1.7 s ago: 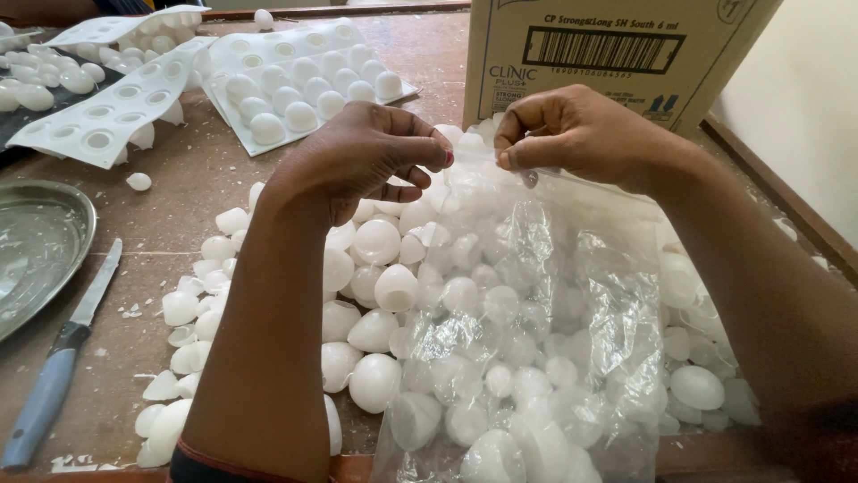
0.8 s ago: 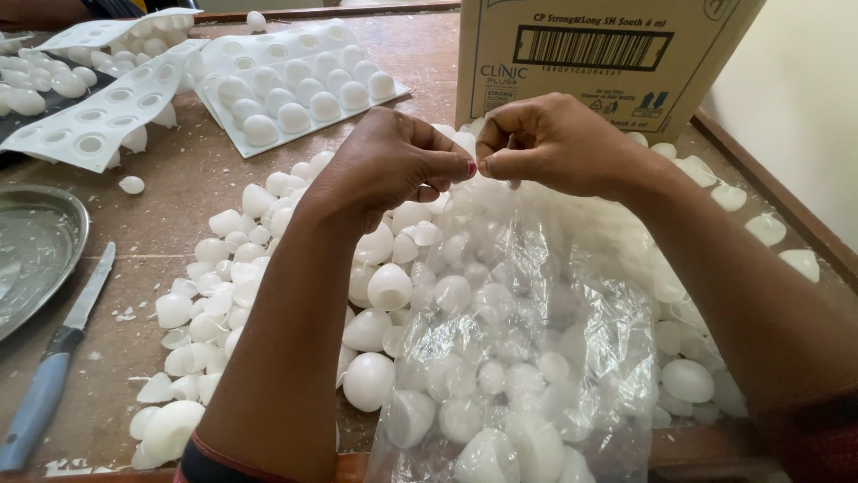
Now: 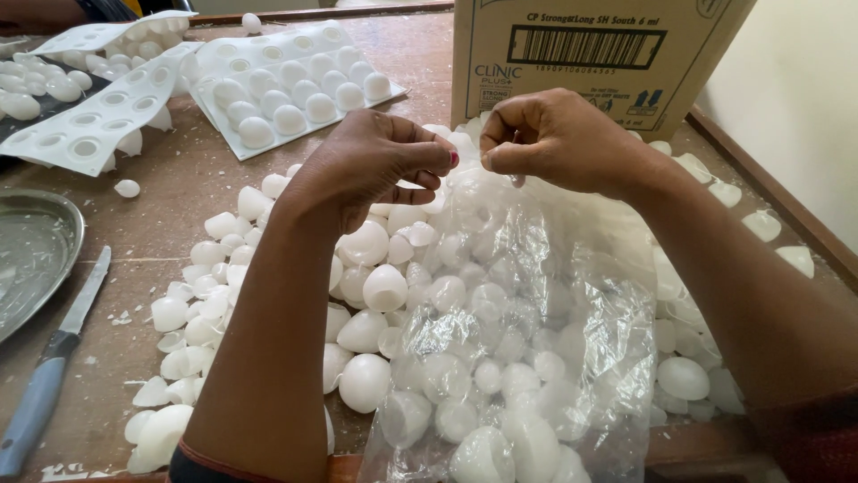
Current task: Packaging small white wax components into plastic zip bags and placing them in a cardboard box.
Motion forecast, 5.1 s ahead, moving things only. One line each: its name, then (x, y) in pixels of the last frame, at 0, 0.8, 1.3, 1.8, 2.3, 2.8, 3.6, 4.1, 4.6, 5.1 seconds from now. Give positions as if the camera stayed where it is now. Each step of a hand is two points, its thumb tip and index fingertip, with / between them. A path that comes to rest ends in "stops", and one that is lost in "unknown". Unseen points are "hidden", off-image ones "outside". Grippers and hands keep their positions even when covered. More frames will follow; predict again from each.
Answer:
left hand: (454, 155)/(447, 161) (479, 148)/(474, 163) (480, 153)/(470, 165) (478, 152)/(471, 163) (486, 152)/(481, 162) (487, 158)/(479, 169) (492, 169)/(484, 177) stops
right hand: (489, 162)/(492, 163) (497, 162)/(489, 162) (502, 154)/(498, 161) (512, 162)/(511, 168) (519, 168)/(517, 171) (520, 158)/(519, 166) (525, 177)/(525, 186) (519, 173)/(520, 181) (508, 170)/(505, 178) (511, 171)/(507, 177)

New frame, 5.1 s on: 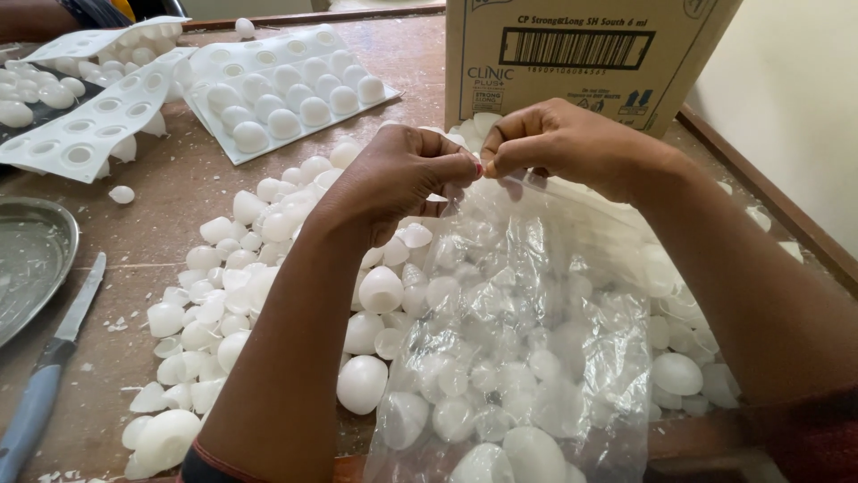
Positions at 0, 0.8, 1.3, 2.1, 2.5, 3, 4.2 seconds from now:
left hand: (479, 166)/(470, 175) (477, 168)/(470, 179) (473, 170)/(468, 179) (461, 171)/(455, 177) (462, 170)/(459, 175) (469, 169)/(465, 174) (469, 164)/(469, 173)

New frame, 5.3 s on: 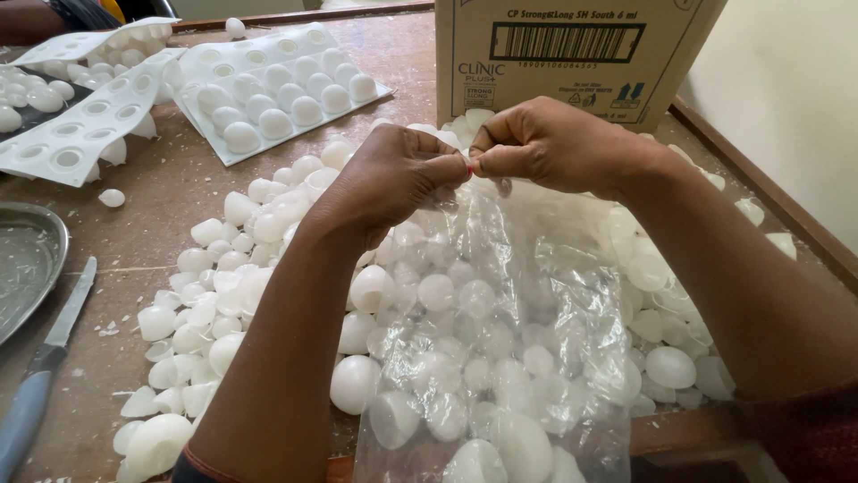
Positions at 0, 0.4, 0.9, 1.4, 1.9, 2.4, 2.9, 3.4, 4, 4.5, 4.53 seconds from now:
clear zip bag with white wax pieces: (496, 330) (493, 332) (487, 331) (481, 335) (473, 330) (467, 333) (471, 337) stops
left hand: (470, 165)/(465, 175) (458, 168)/(456, 180) (449, 169)/(448, 176) (472, 177)/(463, 172) (462, 172)/(448, 169) (460, 175)/(449, 175) (474, 186)/(459, 179) (476, 181)/(463, 177) (482, 183)/(466, 183) stops
right hand: (474, 167)/(479, 181) (475, 168)/(477, 176) (499, 180)/(507, 183) (486, 183)/(494, 191) (491, 174)/(497, 179) (492, 173)/(496, 177) (489, 182)/(492, 184) (500, 178)/(503, 180) (509, 180)/(512, 185) (514, 179)/(513, 184) (515, 179)/(513, 184)

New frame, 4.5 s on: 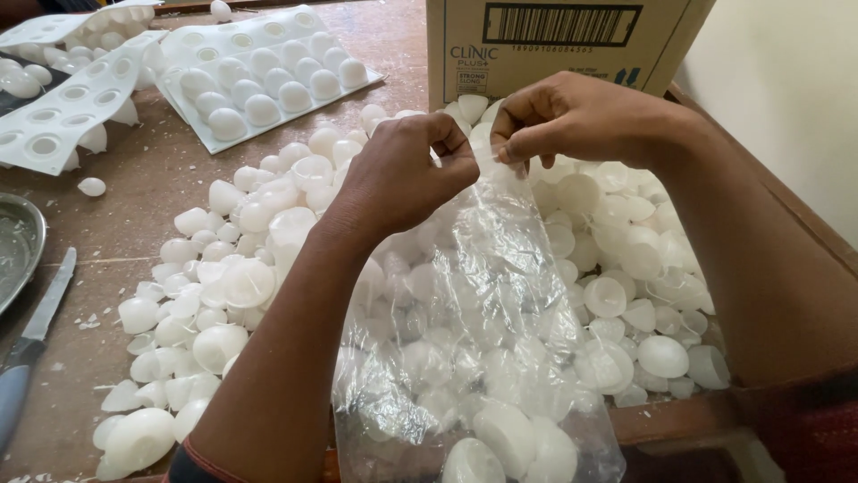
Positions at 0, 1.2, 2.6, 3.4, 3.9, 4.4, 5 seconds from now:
clear zip bag with white wax pieces: (466, 319) (478, 242) (476, 222) (465, 209) (459, 198) (463, 204) (466, 215)
left hand: (471, 167)/(458, 161) (432, 132)/(404, 121) (368, 133)/(377, 119) (406, 158)/(382, 129) (398, 156)/(403, 137) (392, 181)/(398, 153) (372, 208)/(393, 206)
right hand: (504, 159)/(503, 164) (557, 112)/(554, 120) (572, 126)/(550, 131) (529, 137)/(529, 91) (517, 141)/(514, 126) (541, 147)/(533, 140) (524, 111)/(493, 117)

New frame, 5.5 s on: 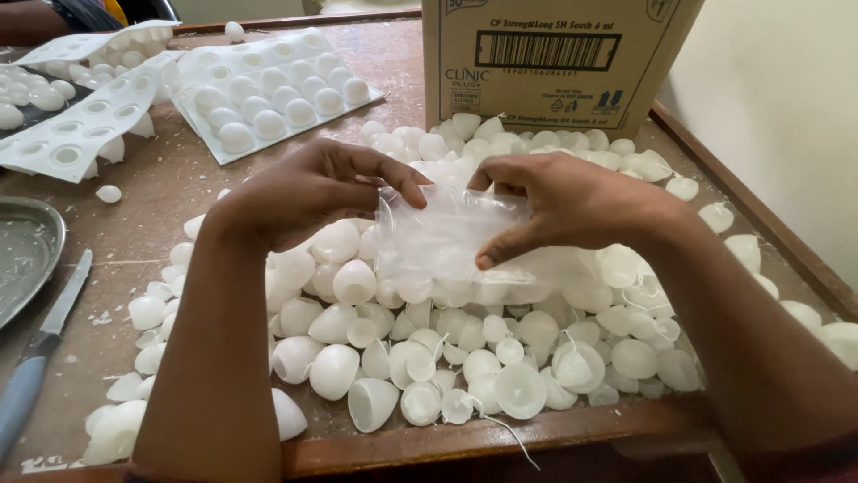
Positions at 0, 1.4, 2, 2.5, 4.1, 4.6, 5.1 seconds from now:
clear zip bag with white wax pieces: (466, 244) outside outside outside hidden hidden hidden
left hand: (383, 209)/(410, 207) outside outside outside (745, 267)/(711, 263) (700, 266)/(696, 263) (660, 246)/(662, 235)
right hand: (475, 270)/(471, 180) outside outside outside unknown

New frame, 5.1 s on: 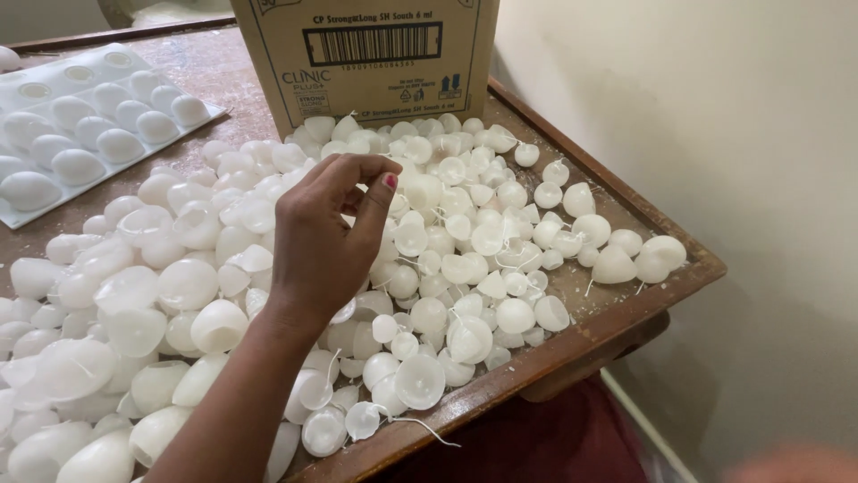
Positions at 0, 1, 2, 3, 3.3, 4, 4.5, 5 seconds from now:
empty clear zip bag: hidden (328, 148) (300, 120) (303, 155) (313, 156) (223, 133) (224, 158) (237, 160)
left hand: (390, 178)/(393, 169) (286, 182)/(256, 150) (327, 166)/(295, 146) (272, 207)/(268, 123) (294, 212)/(294, 128) (224, 187)/(166, 97) (198, 201)/(174, 107) (217, 214)/(199, 111)

